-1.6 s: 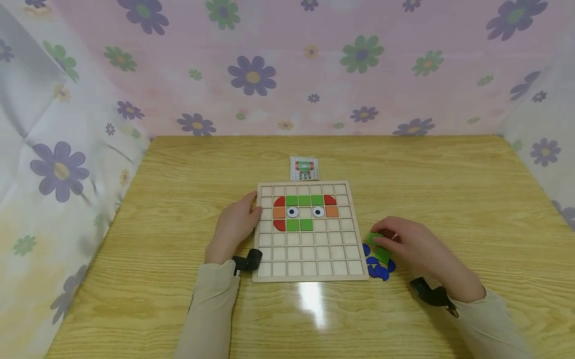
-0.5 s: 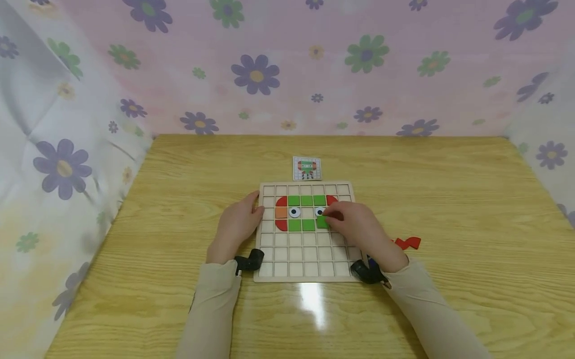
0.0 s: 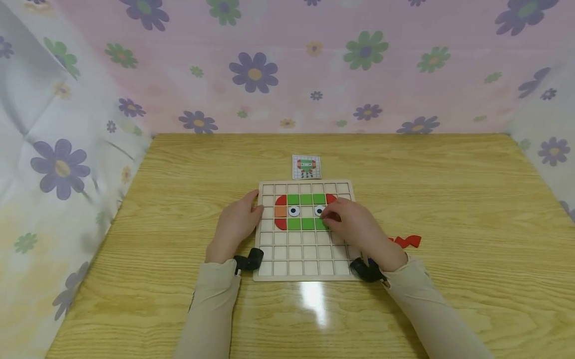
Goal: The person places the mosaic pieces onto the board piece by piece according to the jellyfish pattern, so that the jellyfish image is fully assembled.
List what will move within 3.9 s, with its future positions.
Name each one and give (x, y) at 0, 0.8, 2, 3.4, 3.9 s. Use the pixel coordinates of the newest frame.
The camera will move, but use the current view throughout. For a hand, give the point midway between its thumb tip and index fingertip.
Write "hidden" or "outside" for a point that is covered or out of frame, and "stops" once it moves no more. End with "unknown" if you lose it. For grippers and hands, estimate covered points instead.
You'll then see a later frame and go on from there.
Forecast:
red quarter-circle tile: (387, 243) (387, 243) (388, 241) (392, 230) (391, 224)
right hand: (328, 221) (372, 223) (391, 242) (397, 233) (389, 227)

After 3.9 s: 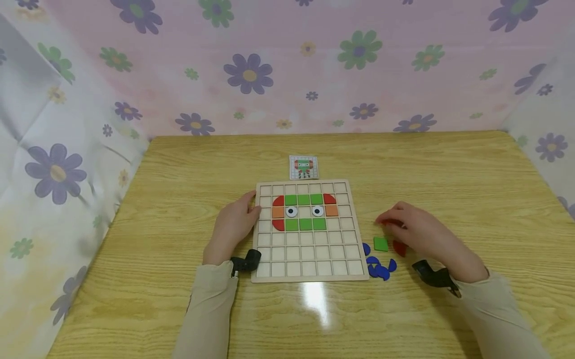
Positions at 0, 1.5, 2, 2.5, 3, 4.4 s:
red quarter-circle tile: (388, 223) (333, 222) stops
right hand: (387, 226) (338, 220) (337, 220) (338, 212) (356, 215) (384, 241)

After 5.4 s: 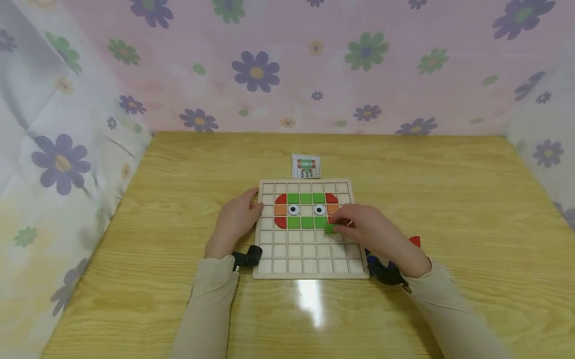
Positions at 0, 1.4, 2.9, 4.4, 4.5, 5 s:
green square tile: (331, 228) (308, 235) stops
red quarter-circle tile: (399, 249) (399, 249) (399, 247) (356, 225) (346, 226) (299, 227)
right hand: (337, 229) (314, 234) (395, 242) (358, 227) (347, 226) (305, 225)

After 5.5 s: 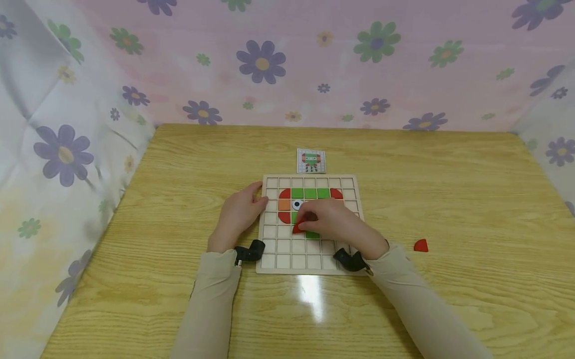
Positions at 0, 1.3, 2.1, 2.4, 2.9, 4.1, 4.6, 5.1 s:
red quarter-circle tile: (421, 245) (421, 245) (421, 245) (421, 245) (421, 245) (416, 237) (401, 221) (365, 212)
right hand: (302, 227) (302, 232) (336, 213) (358, 219) (397, 226) (417, 240) (401, 225) (370, 214)

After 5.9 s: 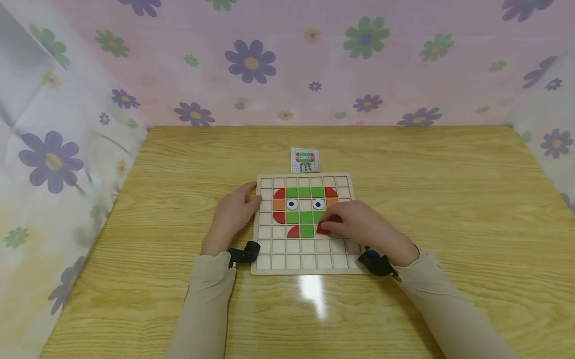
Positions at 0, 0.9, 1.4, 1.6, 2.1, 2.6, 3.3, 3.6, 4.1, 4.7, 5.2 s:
blue semicircle tile: (367, 243) (367, 243) (367, 243) (367, 243) (367, 243) (367, 242) (367, 233) (370, 234) (374, 233) (364, 226) (315, 232)
right hand: (328, 228) (325, 230) (339, 222) (350, 220) (368, 234) (371, 243) (372, 236) (373, 238) (376, 237) (366, 229) (319, 233)

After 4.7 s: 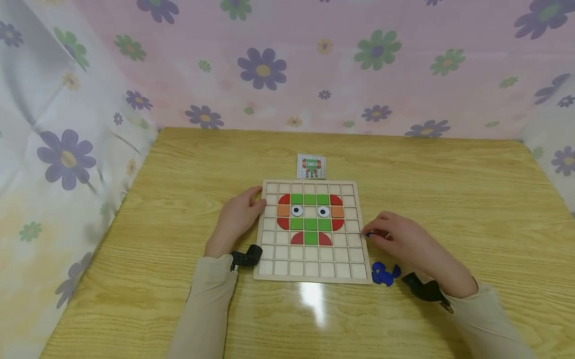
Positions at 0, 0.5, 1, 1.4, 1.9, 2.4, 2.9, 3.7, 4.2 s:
blue semicircle tile: (369, 234) (319, 238) (295, 250) stops
right hand: (371, 238) (323, 240) (297, 247) (296, 248) (294, 250) (296, 248) (296, 251) (313, 240) (341, 240)

